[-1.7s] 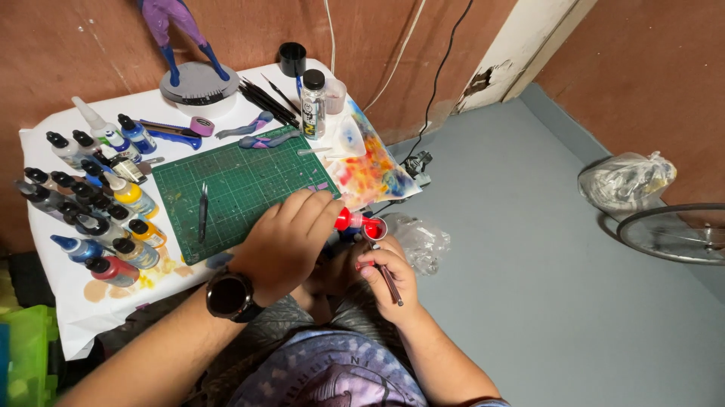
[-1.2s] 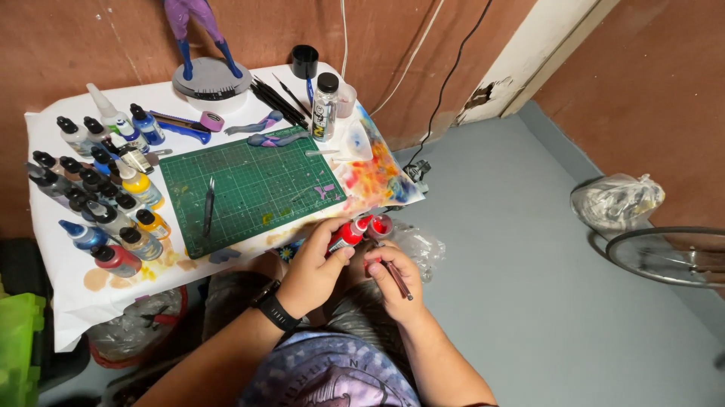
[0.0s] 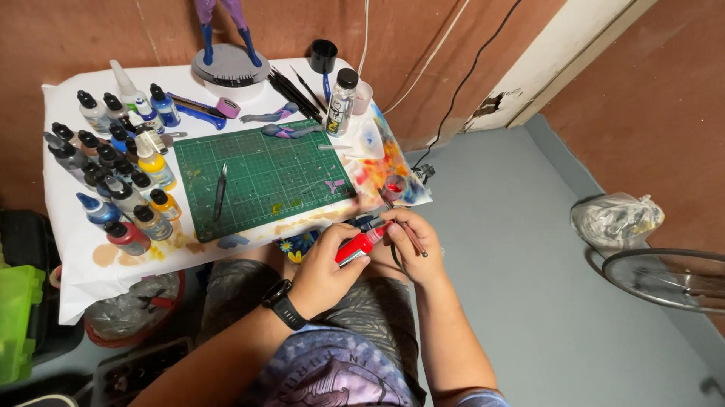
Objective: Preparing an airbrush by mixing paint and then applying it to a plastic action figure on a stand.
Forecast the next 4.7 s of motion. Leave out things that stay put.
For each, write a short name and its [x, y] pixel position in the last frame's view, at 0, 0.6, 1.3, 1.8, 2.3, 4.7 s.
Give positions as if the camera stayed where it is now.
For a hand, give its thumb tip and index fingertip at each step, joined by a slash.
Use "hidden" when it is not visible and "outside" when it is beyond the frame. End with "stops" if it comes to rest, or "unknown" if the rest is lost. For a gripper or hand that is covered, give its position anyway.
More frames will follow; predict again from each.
airbrush with paint cup: [401, 220] [396, 222] [410, 236] [444, 244] [442, 265] [496, 258]
red paint bottle: [356, 248] [355, 245] [196, 266] [37, 203] hidden [64, 202]
left hand: [366, 260]/[355, 233] [363, 256]/[353, 233] [208, 267]/[200, 251] [61, 212]/[48, 195] [46, 223]/[41, 229] unknown
right hand: [388, 225]/[380, 223] [382, 225]/[375, 223] [398, 241]/[393, 233] [431, 248]/[427, 244] [426, 263]/[423, 257] [482, 255]/[482, 249]

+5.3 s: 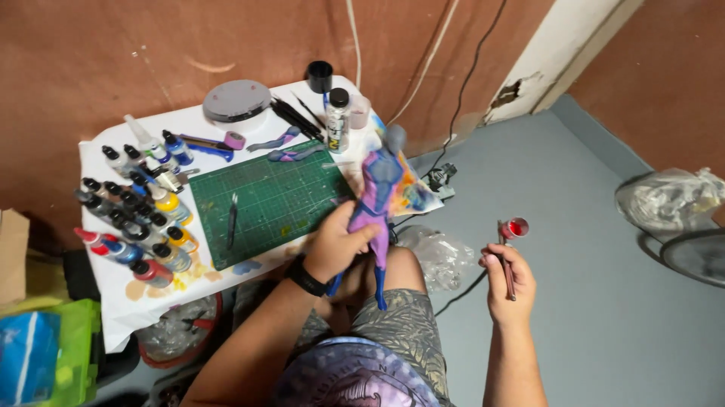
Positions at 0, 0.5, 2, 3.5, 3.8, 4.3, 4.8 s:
airbrush with paint cup: [506, 256] [448, 258] [481, 268] [475, 265] [484, 269] [478, 268] [493, 271]
purple and blue action figure: [372, 215] [419, 231] [469, 229] [463, 228] [470, 229] [463, 228] [480, 231]
clear labelled bottle with black cap: [338, 120] [338, 120] [299, 53] [297, 68] stops
purple and blue figure arm: [274, 141] [274, 141] [274, 141] hidden hidden [223, 173] [233, 179]
purple and blue figure arm: [294, 154] [294, 154] [294, 154] [308, 147] [295, 163] [221, 185] [230, 190]
clear plastic pipette: [336, 164] [336, 164] [336, 164] [336, 164] [336, 164] [336, 164] [326, 175]
left hand: [383, 227]/[374, 213] [424, 253]/[413, 222] [308, 55]/[290, 25] [300, 155]/[294, 143] [272, 168]/[283, 163] [285, 182]/[287, 176] [301, 174]/[313, 171]
right hand: [489, 255]/[489, 246] [420, 266]/[431, 247] [464, 257]/[461, 249] [459, 254]/[454, 248] [467, 257]/[465, 250] [461, 256]/[458, 248] [476, 258]/[472, 250]

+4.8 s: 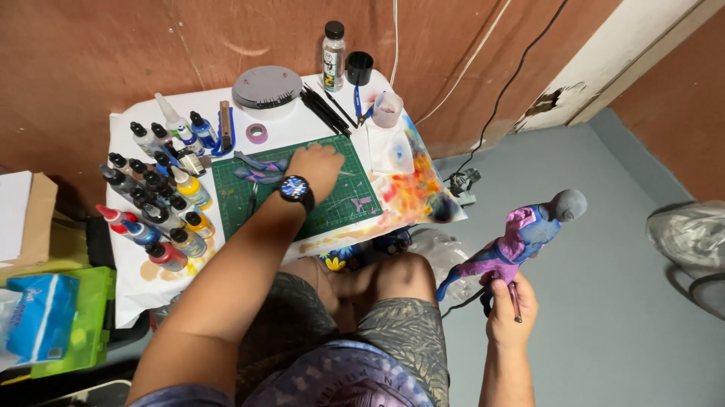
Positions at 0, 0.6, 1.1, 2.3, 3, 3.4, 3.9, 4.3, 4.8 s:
airbrush with paint cup: [514, 296] [485, 269] [427, 210] [449, 209] [411, 160] stops
purple and blue action figure: [505, 252] [471, 225] [404, 168] [347, 169] stops
clear plastic pipette: [349, 173] [290, 170] stops
left hand: [323, 168]/[335, 166] [360, 195]/[364, 186] [387, 201]/[387, 184] [338, 194]/[343, 203] [334, 191]/[339, 197] stops
right hand: [497, 280]/[494, 270] [465, 254]/[471, 242] [403, 205]/[409, 193] [443, 208]/[456, 189] [406, 161]/[409, 152] stops

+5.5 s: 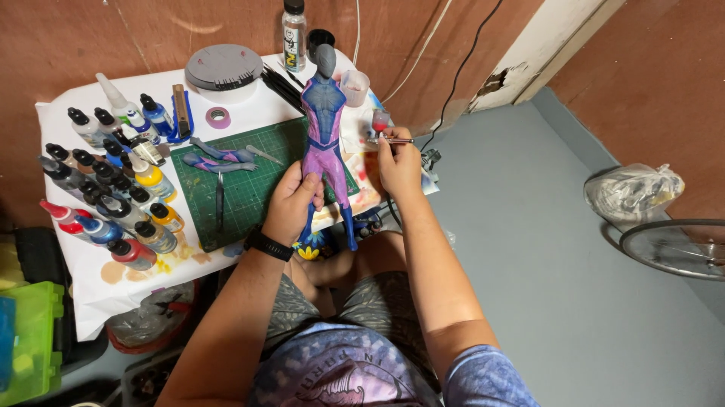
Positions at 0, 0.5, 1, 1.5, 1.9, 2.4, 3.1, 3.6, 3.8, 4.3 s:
airbrush with paint cup: [386, 140] [385, 140] [388, 137] [389, 139] [406, 144] [443, 151] [421, 162] [434, 181] [423, 201] [392, 200]
purple and blue action figure: [323, 146] [323, 145] [323, 146] [323, 146] [323, 146] [331, 153] [329, 163] [335, 185] [331, 212] [324, 216]
left hand: [314, 170]/[319, 175] [314, 171]/[318, 177] [314, 171]/[318, 177] [314, 171]/[319, 176] [314, 171]/[319, 178] [320, 178]/[327, 176] [322, 184]/[327, 177] [323, 198]/[330, 196] [319, 223]/[326, 224] [314, 228]/[320, 230]
right hand: [381, 142]/[384, 134] [381, 141]/[383, 134] [385, 138]/[386, 131] [384, 140]/[386, 133] [402, 143]/[404, 130] [438, 148]/[444, 132] [416, 159]/[422, 142] [428, 177]/[436, 159] [419, 196]/[426, 181] [384, 198]/[390, 184]

